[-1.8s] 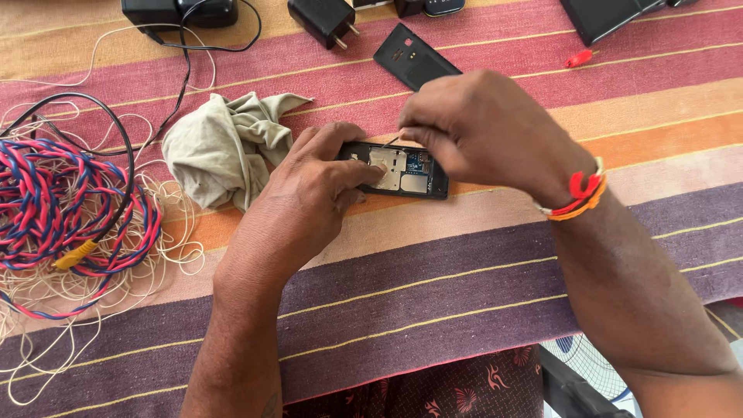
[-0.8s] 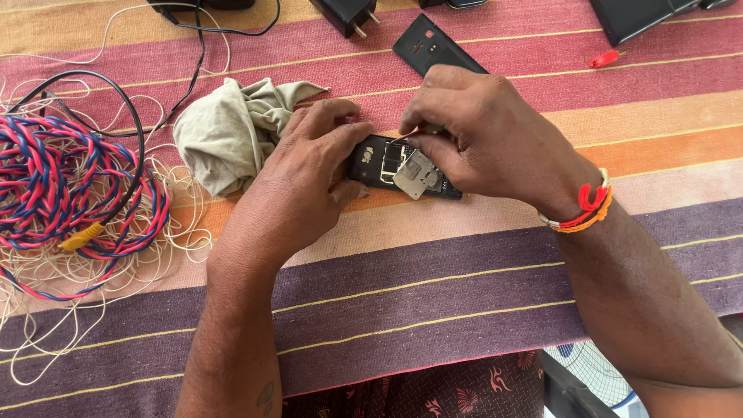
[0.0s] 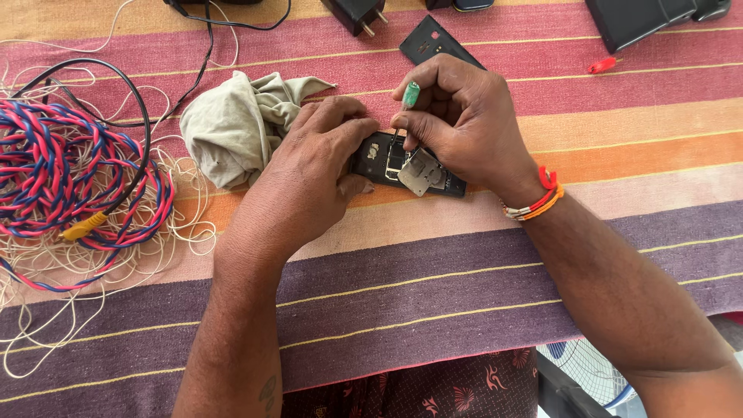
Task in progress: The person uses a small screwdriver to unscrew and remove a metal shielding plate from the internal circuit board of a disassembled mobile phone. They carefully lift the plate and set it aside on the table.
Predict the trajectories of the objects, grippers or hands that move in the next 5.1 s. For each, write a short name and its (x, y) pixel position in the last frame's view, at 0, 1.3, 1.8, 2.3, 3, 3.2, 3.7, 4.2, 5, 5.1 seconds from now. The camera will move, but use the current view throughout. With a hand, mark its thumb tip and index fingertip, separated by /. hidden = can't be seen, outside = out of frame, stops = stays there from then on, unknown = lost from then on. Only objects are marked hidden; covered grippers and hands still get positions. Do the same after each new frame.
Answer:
small green-handled screwdriver: (405, 110) (408, 114) (402, 119) (404, 118) (400, 122) (399, 125) (402, 120) (400, 126) (398, 134) (398, 135)
right hand: (401, 117)/(404, 99) (392, 122)/(403, 100) (386, 126)/(400, 107) (387, 126)/(401, 105) (383, 134)/(398, 111) (381, 135)/(392, 115) (384, 129)/(397, 109) (383, 137)/(387, 118) (380, 145)/(383, 131) (381, 147)/(383, 132)

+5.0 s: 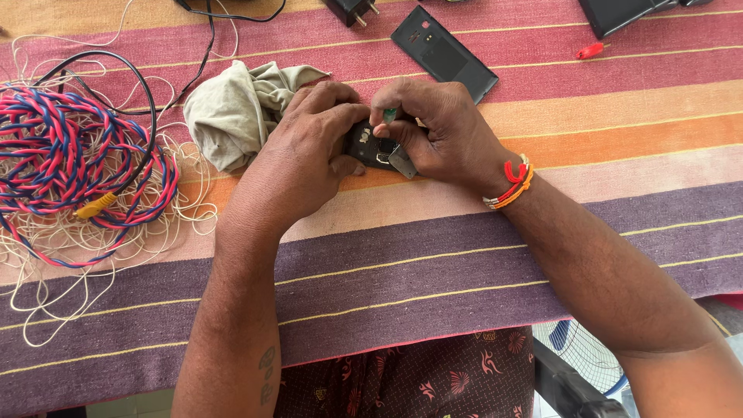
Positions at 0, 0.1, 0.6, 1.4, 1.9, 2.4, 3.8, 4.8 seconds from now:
silver metal shielding plate: (404, 160) (404, 160) (404, 160) (404, 160) (404, 160) (404, 160) (393, 149) (393, 148)
small green-handled screwdriver: (388, 118) (388, 120) (389, 118) (394, 111) (402, 96) (479, 66) (477, 73) (477, 73)
right hand: (373, 131)/(375, 118) (374, 133)/(375, 118) (377, 128)/(377, 115) (377, 117)/(384, 106) (391, 101)/(394, 91) (486, 56)/(492, 49) (400, 168)/(407, 132) (395, 182)/(392, 130)

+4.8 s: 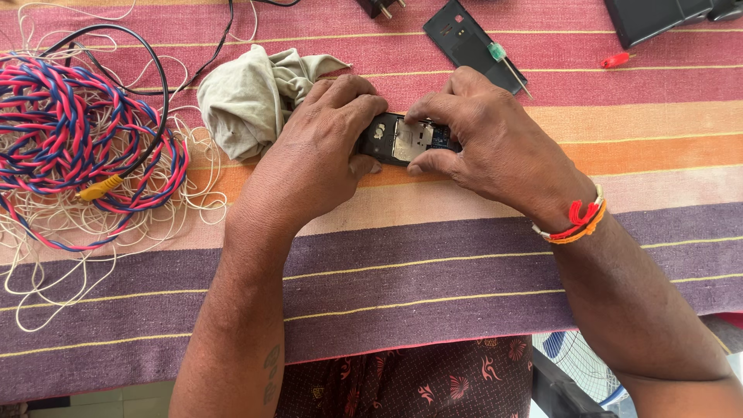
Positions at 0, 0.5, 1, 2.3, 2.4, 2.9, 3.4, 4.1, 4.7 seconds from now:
opened black mobile phone: (412, 142) (413, 142) (410, 143) (391, 125) (392, 127) (401, 118) (401, 119) (401, 118) (404, 135)
silver metal shielding plate: (412, 140) (412, 141) (409, 141) (386, 120) (386, 122) (399, 111) (400, 109) (403, 119) (403, 119)
small green-handled screwdriver: (507, 65) (507, 65) (507, 65) (507, 65) (507, 65) (507, 65) (507, 65) (513, 55) (517, 46)
left hand: (369, 166)/(384, 104) (370, 168)/(386, 105) (380, 172)/(387, 106) (358, 124)/(352, 73) (353, 114)/(336, 90) (373, 128)/(370, 87) (392, 148)/(369, 81) (386, 146)/(370, 81) (402, 182)/(385, 64)
right hand: (410, 176)/(411, 121) (422, 169)/(402, 118) (426, 162)/(399, 133) (400, 137)/(390, 108) (397, 143)/(389, 112) (397, 140)/(392, 103) (398, 137)/(391, 103) (444, 94)/(448, 77) (518, 66)/(522, 50)

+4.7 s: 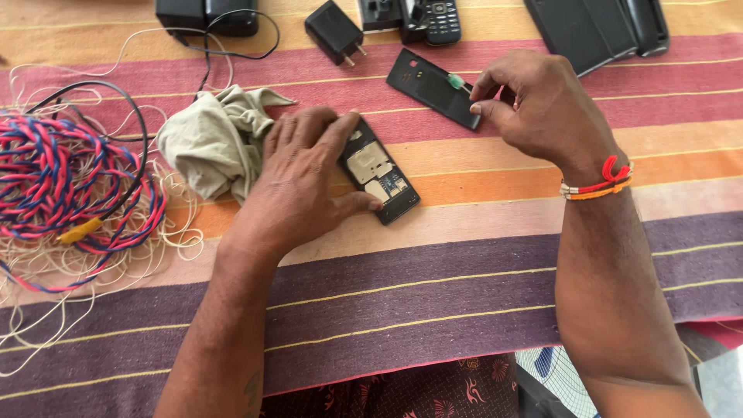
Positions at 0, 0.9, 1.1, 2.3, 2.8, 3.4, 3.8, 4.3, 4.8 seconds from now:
silver metal shielding plate: (369, 163) (380, 166) (385, 167) (369, 163) stops
small green-handled screwdriver: (469, 89) (463, 85) (466, 91) (382, 137) (374, 137) (381, 131) (381, 137) (388, 137) (377, 135)
left hand: (377, 213)/(353, 108) (357, 204)/(364, 161) (359, 216)/(363, 171) (357, 200)/(370, 164) (358, 200)/(371, 164) (359, 201)/(372, 165) (360, 199)/(372, 163) (356, 192)/(370, 168) (356, 189)/(369, 168)
right hand: (476, 105)/(478, 91) (466, 85)/(475, 80) (464, 90)/(466, 69) (397, 139)/(384, 131) (382, 149)/(375, 132) (379, 139)/(380, 124) (407, 133)/(385, 134) (396, 131)/(391, 132) (382, 130)/(379, 127)

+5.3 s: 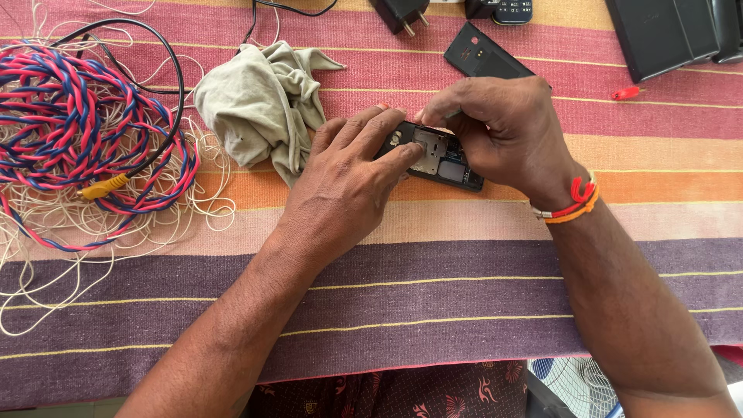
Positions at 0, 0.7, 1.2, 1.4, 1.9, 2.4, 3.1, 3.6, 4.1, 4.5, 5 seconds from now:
small green-handled screwdriver: (430, 121) (463, 117) (458, 121) (457, 119) (448, 116) (442, 116) (439, 110) (432, 109) (461, 101) (446, 111) (427, 109)
right hand: (456, 111)/(429, 112) (461, 115)/(453, 113) (455, 119)/(448, 117) (451, 117)/(446, 113) (430, 112)/(429, 88) (437, 107)/(425, 96) (429, 99)/(427, 96) (422, 101)/(414, 106) (451, 92)/(449, 91) (433, 105)/(439, 99) (414, 99)/(413, 84)

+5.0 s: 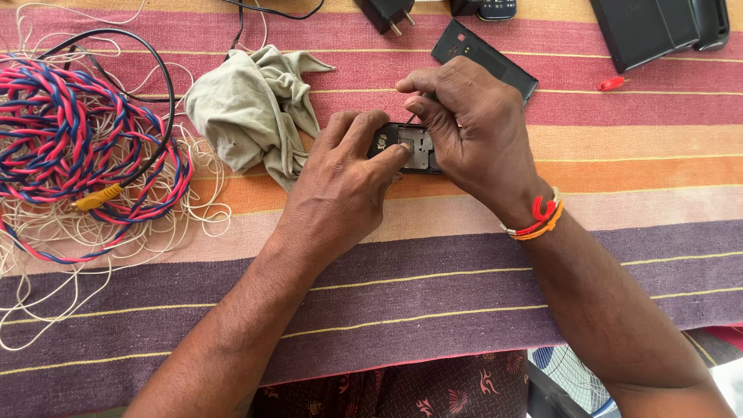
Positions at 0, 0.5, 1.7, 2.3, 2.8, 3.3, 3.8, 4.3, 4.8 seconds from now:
silver metal shielding plate: (414, 149) (414, 149) (416, 149) (412, 150) (407, 146) (406, 143) stops
small green-handled screwdriver: (419, 108) (430, 100) (429, 110) (465, 99) (441, 144) (432, 149) (421, 148) (464, 126) (454, 145)
left hand: (387, 173)/(405, 152) (383, 173)/(401, 154) (383, 178)/(405, 155) (389, 177)/(401, 155) (387, 173)/(400, 150) (389, 170)/(398, 154) (384, 173)/(397, 154) (383, 177)/(391, 155) (364, 167)/(400, 140)
right hand: (406, 98)/(404, 83) (423, 89)/(417, 84) (423, 96)/(422, 96) (455, 81)/(455, 83) (432, 147)/(431, 140) (439, 148)/(425, 141) (418, 147)/(419, 136) (457, 126)/(455, 123) (450, 144)/(448, 139)

